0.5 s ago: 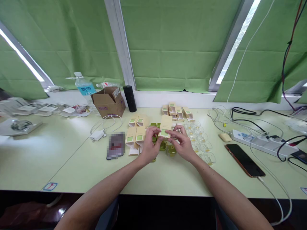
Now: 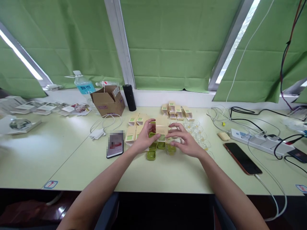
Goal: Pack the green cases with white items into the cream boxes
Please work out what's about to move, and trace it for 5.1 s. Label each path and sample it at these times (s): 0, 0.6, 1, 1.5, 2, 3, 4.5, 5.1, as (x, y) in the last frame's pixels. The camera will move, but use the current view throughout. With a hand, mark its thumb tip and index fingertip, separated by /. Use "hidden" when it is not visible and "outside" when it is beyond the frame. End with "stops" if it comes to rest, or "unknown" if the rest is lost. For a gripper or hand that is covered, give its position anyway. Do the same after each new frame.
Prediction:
cream cardboard box: (162, 130) (163, 150) (167, 156) (168, 152) (163, 149) (163, 153) stops
green case with clear lid: (171, 148) (174, 148) (176, 149) (176, 148) (175, 150) (170, 139) (167, 144) (167, 145)
left hand: (162, 134)/(156, 121) (157, 154)/(167, 145) (157, 153)/(171, 147) (168, 161)/(169, 142) (161, 152)/(168, 136) (163, 145)/(163, 140) (158, 142)/(166, 134) (158, 142)/(166, 134)
right hand: (170, 142)/(167, 140) (175, 153)/(173, 147) (178, 153)/(176, 148) (176, 153)/(172, 145) (172, 150)/(171, 149) (174, 144)/(171, 134) (170, 148)/(169, 146) (172, 142)/(170, 146)

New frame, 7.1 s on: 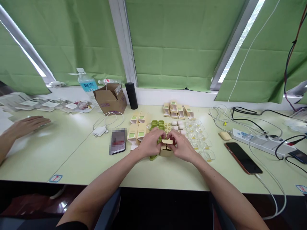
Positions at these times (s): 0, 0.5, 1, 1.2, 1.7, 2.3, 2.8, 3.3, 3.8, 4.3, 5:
cream cardboard box: (166, 149) (166, 150) (166, 151) (166, 151) (166, 150) (168, 150) (172, 150) (172, 151) (171, 149) (156, 105) (155, 109)
left hand: (160, 143)/(163, 141) (160, 147)/(163, 145) (159, 147)/(160, 149) (159, 147)/(161, 151) (158, 147)/(162, 153) (159, 146)/(164, 146) (162, 145)/(164, 145) (168, 153)/(170, 141) (170, 151)/(174, 140) (156, 106)/(157, 101) (153, 114)/(155, 114)
right hand: (171, 145)/(169, 141) (170, 146)/(170, 145) (170, 148)/(170, 150) (171, 148)/(171, 152) (174, 150)/(179, 159) (177, 147)/(172, 137) (181, 153)/(174, 139) (187, 141)/(180, 134) (192, 138)/(187, 130) (192, 138)/(188, 130) (190, 139)/(186, 131)

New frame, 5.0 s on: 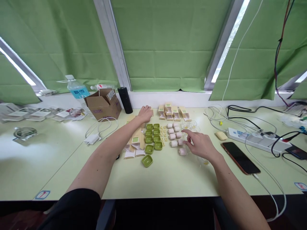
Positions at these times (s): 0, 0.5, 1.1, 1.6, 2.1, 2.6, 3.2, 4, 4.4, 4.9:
green plastic case base: (147, 161) (147, 161) (147, 161) (147, 161) (148, 160) (156, 126) (156, 132) (158, 134) (160, 135) (162, 136)
small pale yellow-green insert: hidden hidden hidden hidden hidden hidden (165, 141) (172, 134) (169, 134) (167, 136)
left hand: (148, 117)/(151, 117) (147, 116)/(150, 115) (156, 120)/(158, 120) (146, 162)/(143, 157) (150, 165)/(148, 158) (157, 131)/(156, 122) (158, 136)/(158, 127) (159, 138)/(159, 127) (163, 138)/(160, 130) (162, 137)/(166, 129)
right hand: (187, 141)/(182, 134) (187, 141)/(182, 134) (186, 141)/(182, 136) (170, 154)/(172, 158) (165, 167)/(164, 167) (164, 167)/(164, 167) (167, 144)/(166, 145) (174, 133)/(173, 132) (171, 136)/(169, 135) (169, 136)/(168, 136)

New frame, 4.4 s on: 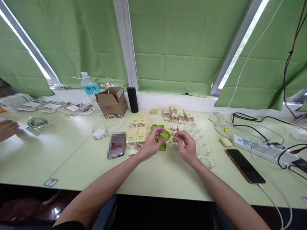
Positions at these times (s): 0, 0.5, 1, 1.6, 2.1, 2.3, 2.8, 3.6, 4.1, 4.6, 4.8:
green plastic case base: (166, 135) (168, 137) (168, 138) (169, 141) (169, 141) (168, 141) (168, 141) (168, 137) stops
left hand: (168, 139)/(165, 131) (167, 138)/(171, 131) (167, 140)/(172, 132) (168, 143)/(172, 134) (169, 143)/(173, 135) (169, 144)/(173, 135) (169, 144)/(173, 136) (165, 139)/(169, 131) (167, 137)/(165, 136) stops
right hand: (176, 137)/(174, 136) (175, 138)/(173, 137) (174, 139)/(170, 138) (172, 140)/(169, 142) (170, 141)/(169, 144) (170, 141)/(169, 145) (171, 141)/(169, 146) (171, 144)/(171, 140) (170, 142)/(171, 133) stops

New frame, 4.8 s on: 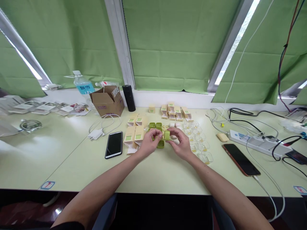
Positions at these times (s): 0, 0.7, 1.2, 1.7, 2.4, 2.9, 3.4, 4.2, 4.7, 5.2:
green plastic case base: (167, 135) (167, 136) (167, 136) (167, 136) (167, 136) (167, 135) (167, 136) (162, 131) (159, 129) (160, 131)
small pale yellow-green insert: hidden hidden hidden hidden hidden hidden (167, 136) (162, 131) hidden hidden
white rounded item: hidden hidden hidden hidden hidden hidden hidden (184, 150) (172, 128) (168, 132)
left hand: (164, 134)/(161, 136) (166, 141)/(167, 130) (165, 140)/(166, 131) (165, 140)/(166, 131) (165, 140)/(166, 131) (166, 140)/(166, 131) (163, 137)/(166, 131) (159, 131)/(161, 126) (158, 129)/(158, 124) (162, 133)/(161, 127)
right hand: (167, 139)/(168, 131) (169, 140)/(167, 130) (170, 140)/(165, 135) (170, 141)/(164, 136) (170, 140)/(165, 138) (170, 140)/(164, 137) (168, 141)/(164, 135) (187, 151)/(184, 148) (171, 130)/(172, 126) (168, 132)/(167, 131)

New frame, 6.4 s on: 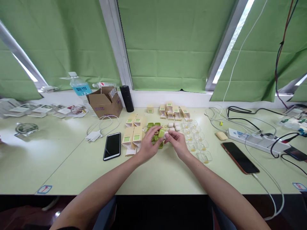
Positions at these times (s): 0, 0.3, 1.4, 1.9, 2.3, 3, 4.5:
right hand: (165, 134)/(163, 136) (164, 134)/(162, 136) (164, 136)/(161, 138) (162, 141)/(162, 132) (164, 139)/(161, 131) (164, 140)/(161, 132) (165, 140)/(161, 130)

